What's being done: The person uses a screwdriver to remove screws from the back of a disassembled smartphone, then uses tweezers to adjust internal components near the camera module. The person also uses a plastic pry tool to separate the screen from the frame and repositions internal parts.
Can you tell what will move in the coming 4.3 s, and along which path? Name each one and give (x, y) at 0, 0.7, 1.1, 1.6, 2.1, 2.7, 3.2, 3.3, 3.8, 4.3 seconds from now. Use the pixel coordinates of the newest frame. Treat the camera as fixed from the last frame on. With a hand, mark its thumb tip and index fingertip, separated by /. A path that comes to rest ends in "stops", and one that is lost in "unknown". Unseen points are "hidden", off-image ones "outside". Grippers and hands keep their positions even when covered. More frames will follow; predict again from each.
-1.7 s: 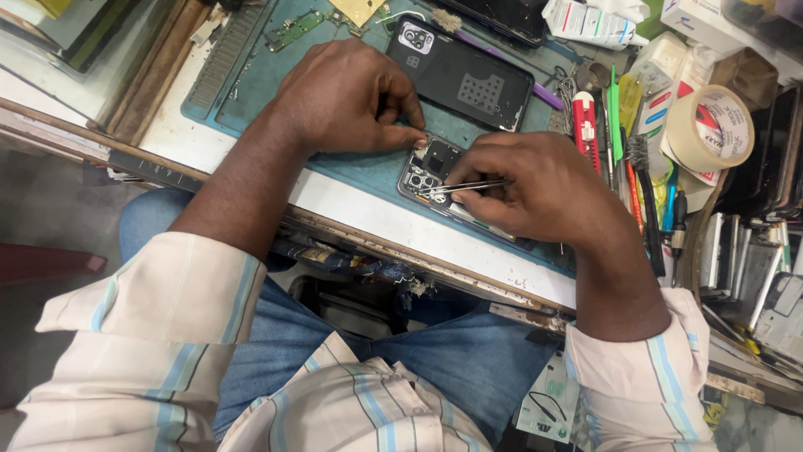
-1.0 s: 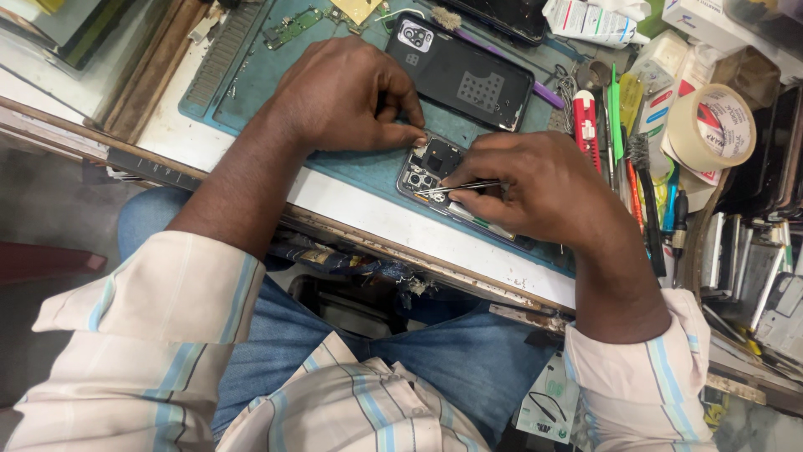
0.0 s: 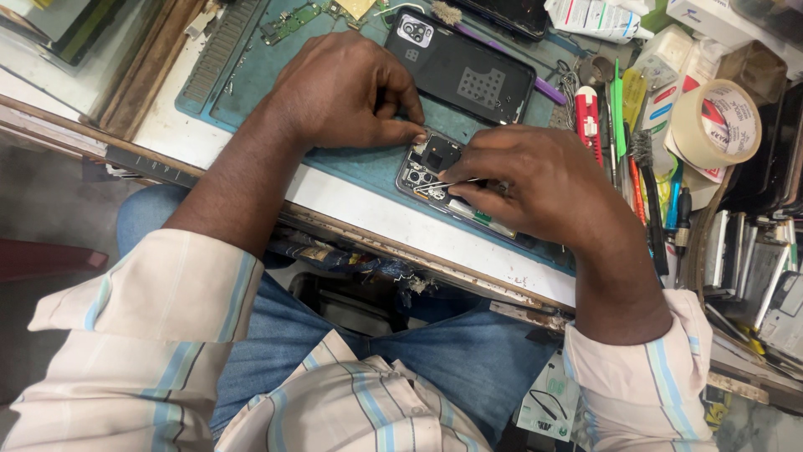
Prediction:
metal tweezers: (457, 182) (454, 182) (453, 181) (455, 183) (460, 183) (462, 184) (543, 105) (542, 103) (612, 68) (586, 51)
right hand: (455, 195)/(452, 176) (454, 192)/(452, 174) (452, 191)/(452, 175) (449, 193)/(455, 179) (448, 195)/(461, 184) (452, 194)/(467, 186) (528, 111)/(544, 99) (528, 109)/(547, 93) (603, 91)/(618, 61) (582, 66)/(597, 40)

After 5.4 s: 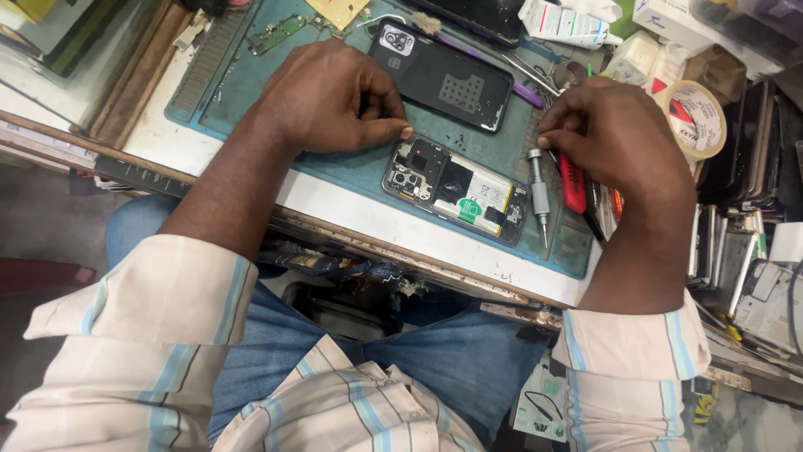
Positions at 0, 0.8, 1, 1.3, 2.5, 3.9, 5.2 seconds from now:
disassembled smartphone: (455, 190) (455, 190) (455, 190) (455, 190) (467, 212) (460, 193) (459, 193)
left hand: (401, 132)/(389, 122) (403, 135)/(386, 124) (402, 131)/(388, 121) (403, 133)/(388, 122) (417, 203)/(413, 132) (409, 196)/(396, 121) (399, 218)/(413, 128)
right hand: (544, 141)/(545, 121) (573, 106)/(556, 113) (525, 141)/(547, 142) (524, 162)/(554, 165) (466, 210)/(464, 167) (535, 279)/(545, 268) (471, 252)/(517, 159)

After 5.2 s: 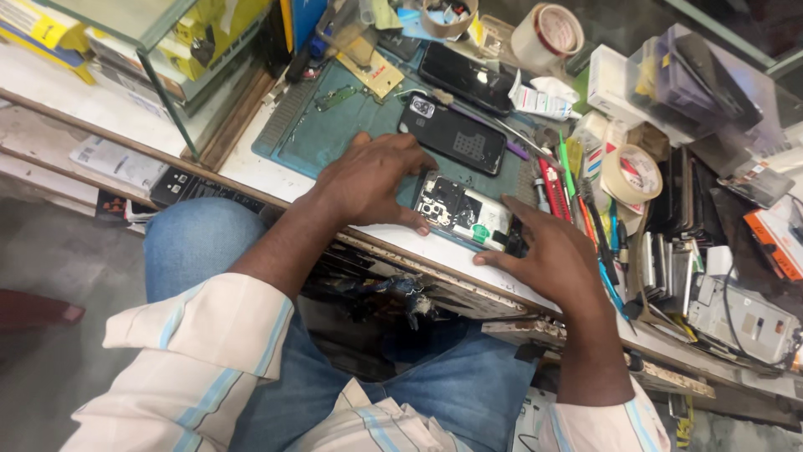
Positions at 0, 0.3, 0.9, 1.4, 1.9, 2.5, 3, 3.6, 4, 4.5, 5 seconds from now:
disassembled smartphone: (470, 217) (472, 212) (472, 212) (474, 211) (471, 209) (473, 215) (460, 204) stops
gray precision screwdriver: (542, 203) (542, 203) (542, 203) (542, 203) (547, 209) (611, 149) (483, 192) (470, 197) (467, 203) stops
left hand: (419, 239)/(430, 170) (418, 232)/(439, 159) (415, 228)/(436, 162) (415, 228)/(435, 162) (412, 225)/(432, 158) (416, 227)/(432, 169) stops
right hand: (476, 268)/(507, 197) (496, 251)/(515, 194) (554, 208)/(547, 187) (565, 190)/(557, 173) (538, 203)/(555, 201) (638, 135)/(636, 129) (468, 206)/(516, 162) (452, 211)/(490, 167) (464, 214)/(478, 178) (449, 207)/(459, 171) (459, 211)/(466, 167)

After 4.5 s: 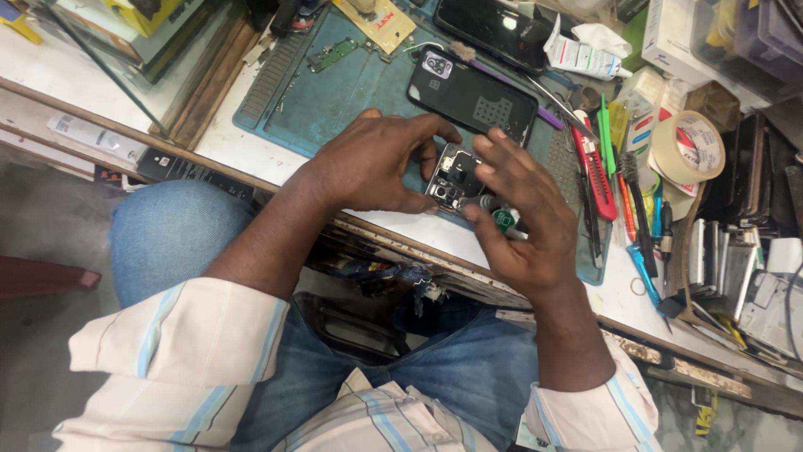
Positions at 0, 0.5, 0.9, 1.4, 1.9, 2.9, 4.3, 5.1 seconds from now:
disassembled smartphone: (484, 195) (484, 195) (482, 195) (483, 195) (483, 195) (486, 197) (493, 212) (493, 212)
gray precision screwdriver: (484, 203) (482, 202) (481, 204) (482, 203) (483, 203) (484, 200) (531, 158) (646, 91)
left hand: (431, 215)/(454, 142) (430, 214)/(453, 143) (426, 214)/(450, 144) (427, 214)/(451, 144) (430, 215)/(452, 144) (436, 208)/(446, 146) (459, 195)/(460, 171) (524, 115)/(522, 107)
right hand: (466, 205)/(481, 168) (478, 208)/(489, 161) (492, 212)/(490, 163) (488, 211)/(499, 160) (490, 214)/(496, 163) (485, 206)/(500, 148) (522, 165)/(595, 90) (633, 82)/(735, 42)

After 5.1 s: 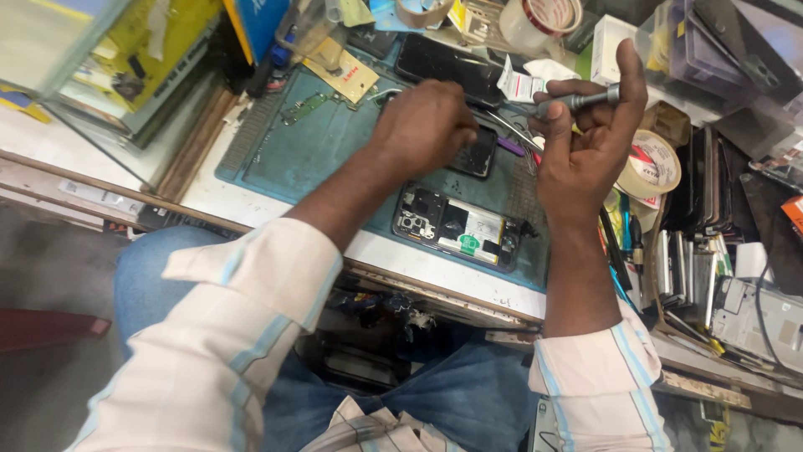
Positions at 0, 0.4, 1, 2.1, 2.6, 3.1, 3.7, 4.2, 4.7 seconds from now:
gray precision screwdriver: (565, 104) (588, 103) (531, 176) (527, 183) stops
left hand: (474, 136)/(471, 129) (439, 231)/(428, 167) (416, 239)/(414, 179) (417, 222)/(428, 174) (415, 215)/(425, 171) (414, 208)/(425, 169) (412, 177)/(426, 172) (406, 174)/(429, 170) (410, 175)/(432, 164)
right hand: (555, 98)/(630, 57) (560, 111)/(604, 66) (516, 179)/(539, 160) (550, 189)/(561, 183) (557, 214)/(561, 196) (519, 242)/(529, 206) (517, 242)/(532, 206) (520, 245)/(535, 208) (516, 254)/(543, 204)

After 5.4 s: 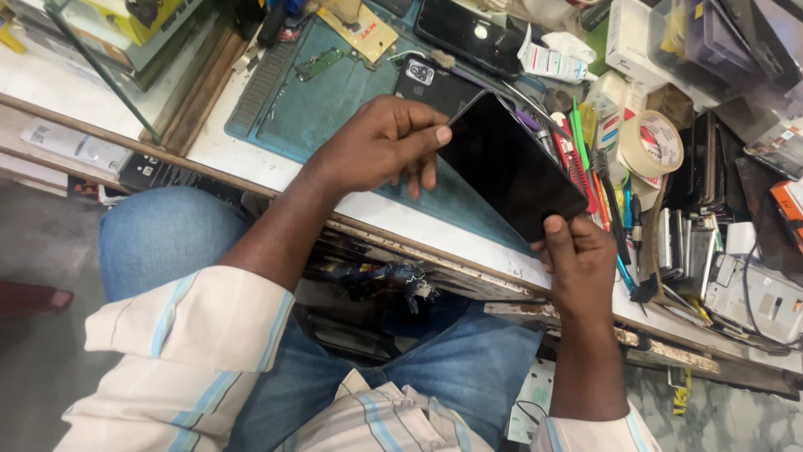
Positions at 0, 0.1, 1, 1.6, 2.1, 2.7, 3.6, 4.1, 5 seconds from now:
disassembled smartphone: (509, 166) (506, 173) (491, 170) (471, 155) (476, 183) (456, 198) (455, 191) (455, 191) (462, 205)
thin black cable: hidden hidden hidden (518, 294) (514, 301) (507, 314) (523, 263) (486, 226) (547, 266)
left hand: (444, 132)/(455, 139) (447, 127)/(429, 159) (439, 130)/(436, 138) (427, 130)/(423, 132) (452, 149)/(436, 160) (439, 169)/(387, 138) (534, 266)/(552, 290) (508, 244)/(533, 266) (435, 237)/(460, 163)
right hand: (550, 218)/(546, 242) (568, 216)/(551, 236) (569, 201)/(554, 231) (571, 293)/(561, 301) (441, 322)/(438, 305) (527, 322)/(524, 312) (440, 378)/(449, 359) (466, 342)/(474, 338) (556, 274)/(556, 256)

